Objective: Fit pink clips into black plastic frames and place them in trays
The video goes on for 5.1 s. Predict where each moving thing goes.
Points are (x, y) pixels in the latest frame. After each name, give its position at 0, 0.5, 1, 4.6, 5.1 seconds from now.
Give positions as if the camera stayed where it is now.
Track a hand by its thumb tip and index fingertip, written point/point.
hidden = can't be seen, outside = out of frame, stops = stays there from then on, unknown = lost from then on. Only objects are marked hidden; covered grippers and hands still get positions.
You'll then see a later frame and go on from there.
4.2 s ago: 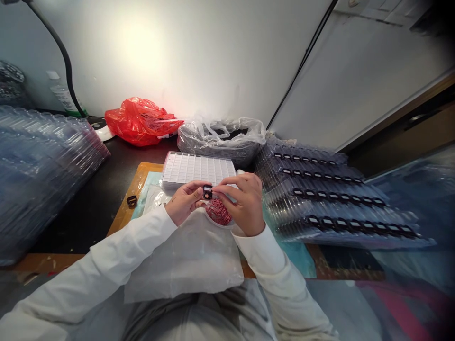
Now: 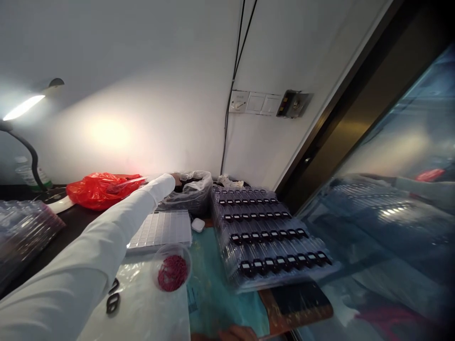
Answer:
handful of black plastic frames: hidden hidden hidden (135, 212) (122, 277)

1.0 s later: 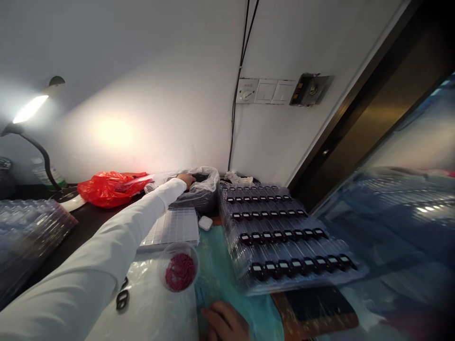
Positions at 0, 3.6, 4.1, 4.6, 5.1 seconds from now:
handful of black plastic frames: hidden (141, 210) (130, 274) (123, 283) (123, 283)
left hand: (200, 183)/(200, 177) (140, 219)/(149, 217) (123, 290)/(136, 266) (91, 301)/(103, 283) outside/(85, 323)
right hand: (218, 322)/(203, 315) (210, 316)/(200, 314) (205, 315)/(198, 314) stops

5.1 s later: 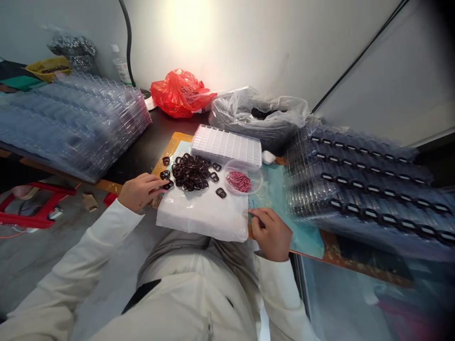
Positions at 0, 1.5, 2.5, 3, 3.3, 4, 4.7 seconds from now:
black plastic frame: (167, 186) (238, 144) (193, 122) (208, 139) (219, 143) stops
left hand: (165, 191)/(169, 184) (239, 149)/(245, 137) (193, 116)/(200, 112) (211, 135)/(214, 134) (217, 139)/(220, 142) (224, 144)/(223, 148) (222, 143)/(225, 144)
right hand: (258, 215)/(249, 211) (242, 146)/(237, 146) (222, 127)/(225, 123) (211, 134)/(209, 133) (221, 139)/(218, 138) (229, 143)/(222, 144) (228, 143)/(222, 140)

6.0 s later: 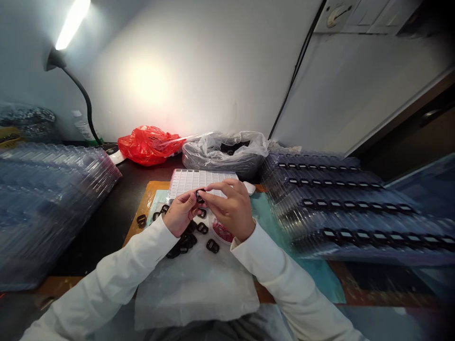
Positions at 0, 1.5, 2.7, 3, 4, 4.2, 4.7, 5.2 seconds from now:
black plastic frame: (200, 196) (197, 191) (208, 204) (206, 200) (203, 200) (204, 199) (206, 200) (300, 150)
left hand: (197, 194)/(202, 192) (193, 184)/(199, 184) (205, 200)/(209, 195) (202, 197)/(207, 194) (199, 195)/(205, 193) (201, 196)/(204, 193) (207, 201)/(206, 193) (194, 187)/(198, 196)
right hand: (206, 200)/(198, 194) (223, 214)/(220, 218) (214, 202)/(210, 203) (221, 201)/(210, 197) (221, 204)/(205, 196) (218, 205)/(204, 197) (208, 210)/(209, 209) (285, 154)/(283, 154)

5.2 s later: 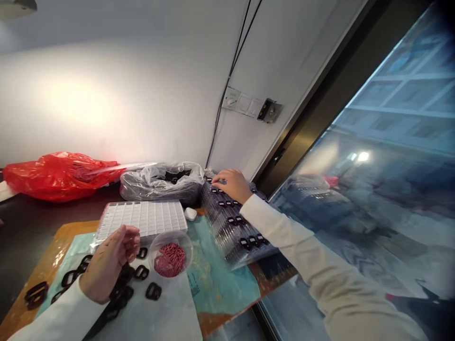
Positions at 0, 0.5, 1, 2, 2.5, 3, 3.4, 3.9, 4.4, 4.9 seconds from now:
black plastic frame: hidden hidden hidden (126, 246) (101, 212) (106, 216) (120, 223) (132, 231) (138, 235) (138, 235)
left hand: (130, 225)/(136, 233) (119, 221)/(130, 234) (104, 217)/(116, 231) (101, 217)/(109, 227) (92, 210)/(107, 204) (98, 211)/(113, 207) (115, 217)/(126, 218) (129, 228)/(137, 224) (133, 231)/(141, 230) (135, 232)/(142, 230)
right hand: (213, 184)/(212, 184) (210, 182)/(211, 182) (215, 182)/(210, 182) (131, 249)/(137, 252) (131, 201)/(132, 202) (136, 202)/(137, 202) (131, 219)/(126, 216) (138, 227)/(134, 227) (143, 227)/(138, 230) (145, 226)/(139, 230)

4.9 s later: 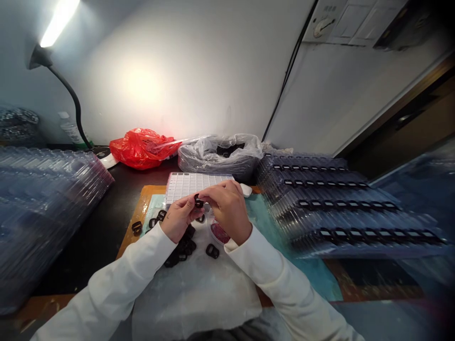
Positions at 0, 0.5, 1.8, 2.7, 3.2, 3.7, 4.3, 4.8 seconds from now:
left hand: (197, 198)/(202, 198) (192, 193)/(198, 190) (192, 190)/(197, 188) (199, 200)/(206, 197) (201, 202)/(204, 198) (200, 200)/(204, 197) (199, 199)/(202, 196) (200, 200)/(201, 195)
right hand: (204, 195)/(200, 198) (202, 199)/(194, 195) (218, 215)/(215, 217) (209, 201)/(209, 202) (209, 203)/(207, 203) (212, 200)/(206, 199) (209, 207)/(202, 202) (205, 210)/(205, 211)

